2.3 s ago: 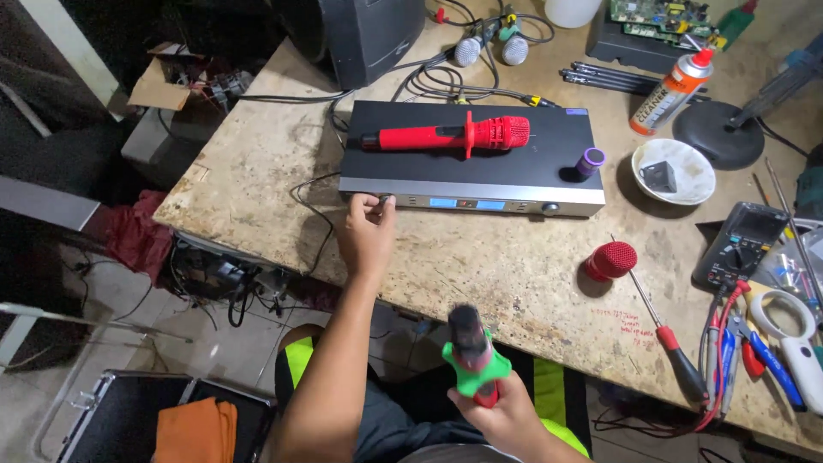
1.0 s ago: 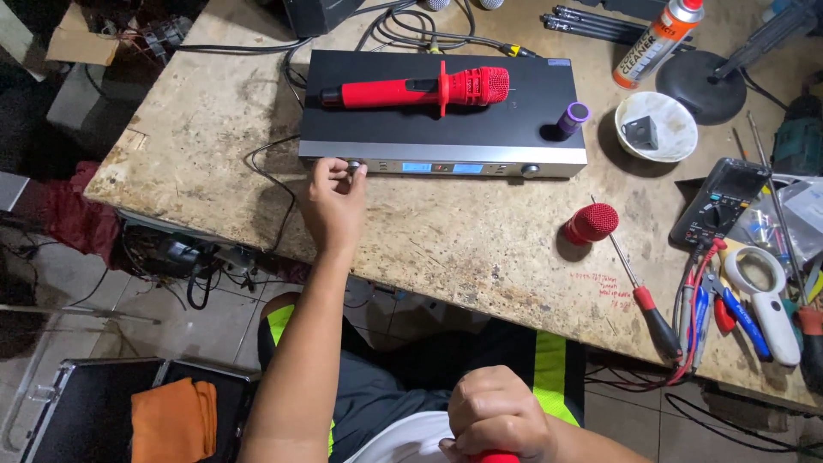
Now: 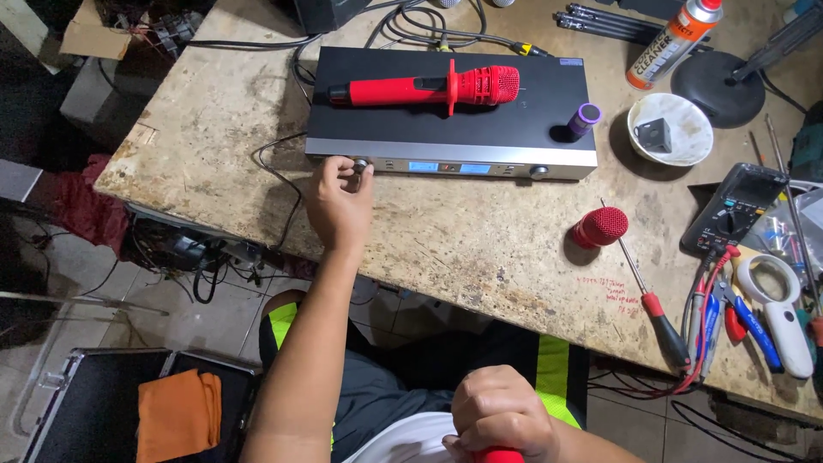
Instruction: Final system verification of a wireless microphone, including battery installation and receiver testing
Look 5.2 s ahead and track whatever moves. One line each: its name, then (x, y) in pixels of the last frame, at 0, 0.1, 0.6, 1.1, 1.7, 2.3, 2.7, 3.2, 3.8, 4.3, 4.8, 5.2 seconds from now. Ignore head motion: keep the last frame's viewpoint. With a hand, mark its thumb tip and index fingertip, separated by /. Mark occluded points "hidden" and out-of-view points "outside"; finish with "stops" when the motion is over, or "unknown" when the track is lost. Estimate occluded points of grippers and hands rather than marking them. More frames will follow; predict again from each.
red microphone with green ring: (498, 455) (498, 456) (502, 459) (486, 366) outside hidden hidden hidden hidden hidden hidden hidden
right hand: (441, 439)/(463, 439) (441, 439)/(466, 439) (444, 441)/(467, 438) (446, 370)/(464, 383) (455, 458)/(470, 452) (451, 458)/(472, 448) (450, 458)/(466, 448) (449, 461)/(466, 452) outside outside outside/(475, 461) outside

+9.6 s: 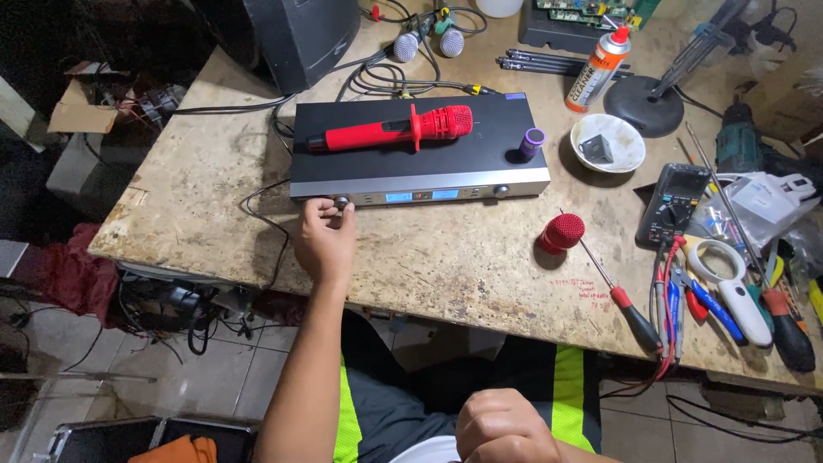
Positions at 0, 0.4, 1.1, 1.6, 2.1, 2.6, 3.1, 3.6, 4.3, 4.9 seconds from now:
right hand: outside/(466, 458) outside/(458, 455) (483, 428)/(473, 424) (497, 402)/(483, 403) (486, 386)/(480, 383) (471, 381)/(462, 378) (463, 382)/(452, 382) (464, 379)/(453, 379) (462, 378)/(454, 377) (461, 385)/(450, 385)

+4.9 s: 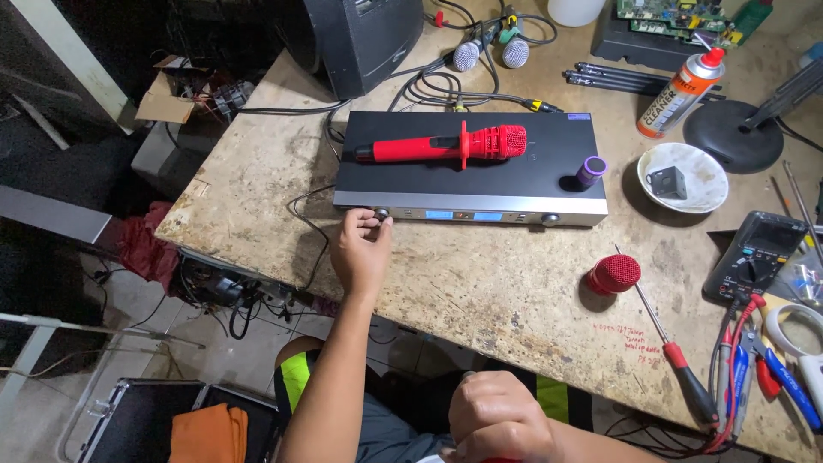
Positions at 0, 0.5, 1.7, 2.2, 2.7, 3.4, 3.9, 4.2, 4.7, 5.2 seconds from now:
red microphone with green ring: hidden hidden hidden hidden (538, 452) (529, 361) (518, 386) (518, 396) (524, 402) (524, 407)
left hand: (388, 221)/(373, 221) (388, 221)/(373, 221) (389, 223)/(373, 220) (390, 221)/(374, 221) (383, 214)/(375, 227) (441, 257)/(444, 277) (554, 361)/(520, 295) (551, 371)/(520, 301) (555, 377)/(530, 308) (563, 384)/(536, 312)
right hand: (467, 454)/(457, 446) (461, 457)/(455, 449) outside outside (484, 431)/(513, 435) (491, 375)/(510, 381) (483, 409)/(484, 375) (577, 381)/(562, 349) (567, 370)/(555, 325) (575, 344)/(583, 321)

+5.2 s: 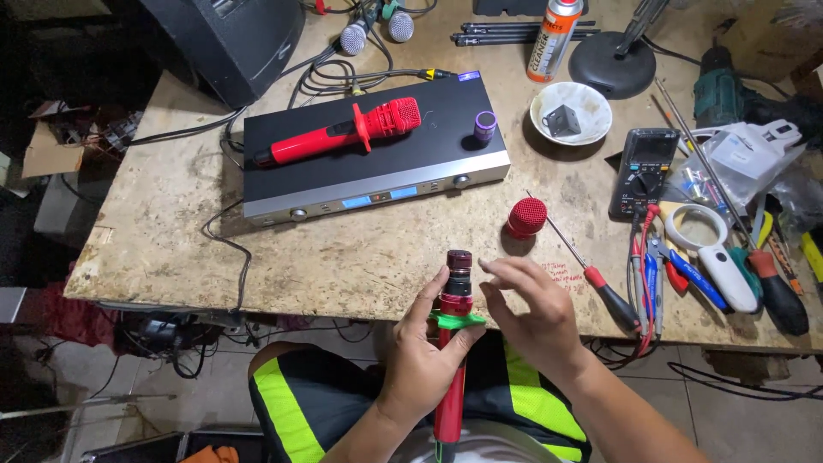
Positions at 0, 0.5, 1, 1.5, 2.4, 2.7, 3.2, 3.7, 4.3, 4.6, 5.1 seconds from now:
red microphone with green ring: (451, 360) (452, 358) (453, 357) (439, 342) (439, 357) (447, 370) (443, 375) (443, 370) (440, 372) (430, 369) (429, 376)
red mesh microphone grille: (525, 219) (525, 219) (525, 219) (525, 219) (491, 225) (475, 239) (463, 256) (461, 267) (472, 244) (491, 228) (477, 239)
left hand: (483, 329)/(446, 269) (481, 328)/(445, 267) (484, 329)/(448, 267) (470, 318)/(438, 259) (458, 316)/(429, 262) (470, 339)/(450, 280) (465, 344)/(442, 286) (464, 339)/(444, 297) (462, 341)/(439, 295) (450, 339)/(432, 293) (453, 346)/(439, 299)
right hand: (487, 290)/(485, 266) (471, 277)/(469, 260) (466, 274)/(467, 262) (502, 236)/(502, 223) (505, 218)/(496, 201) (486, 232)/(470, 221) (469, 253)/(453, 234) (467, 264)/(452, 245) (483, 236)/(470, 228) (507, 217)/(478, 221) (493, 227)/(474, 235)

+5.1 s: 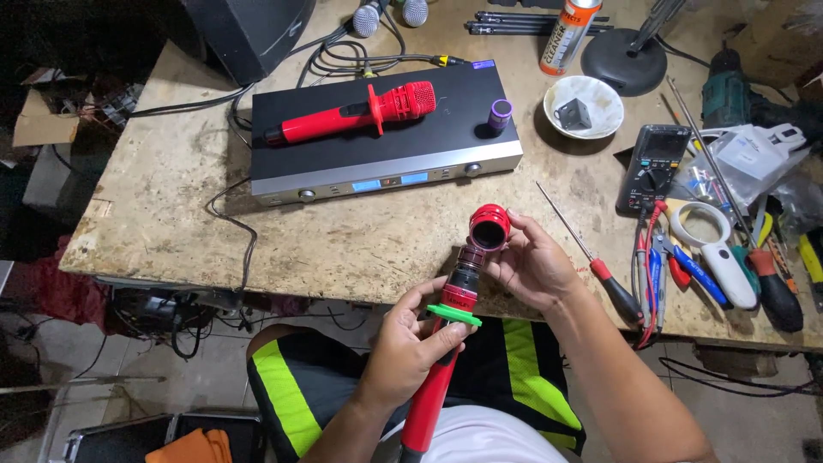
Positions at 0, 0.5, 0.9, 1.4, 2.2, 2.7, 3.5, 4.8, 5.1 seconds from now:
red microphone with green ring: (441, 358) (444, 342) (422, 343) (407, 345) (396, 326) (398, 317) (409, 327) (397, 335) (386, 340)
red mesh microphone grille: (489, 226) (491, 246) (474, 250) (467, 248) (464, 253) (453, 252) (457, 264) stops
left hand: (466, 328)/(452, 283) (445, 304)/(456, 259) (418, 315)/(441, 262) (404, 313)/(422, 267) (386, 287)/(409, 254) (388, 282)/(403, 253) (398, 295)/(415, 257) (391, 307)/(409, 265) (384, 312)/(396, 272)
right hand: (506, 214)/(486, 222) (492, 234)/(469, 253) (472, 255)/(462, 228) (475, 252)/(469, 222) (479, 242)/(450, 251) (481, 238)/(439, 271) (463, 250)/(425, 257) (476, 255)/(457, 247) (480, 261)/(468, 239)

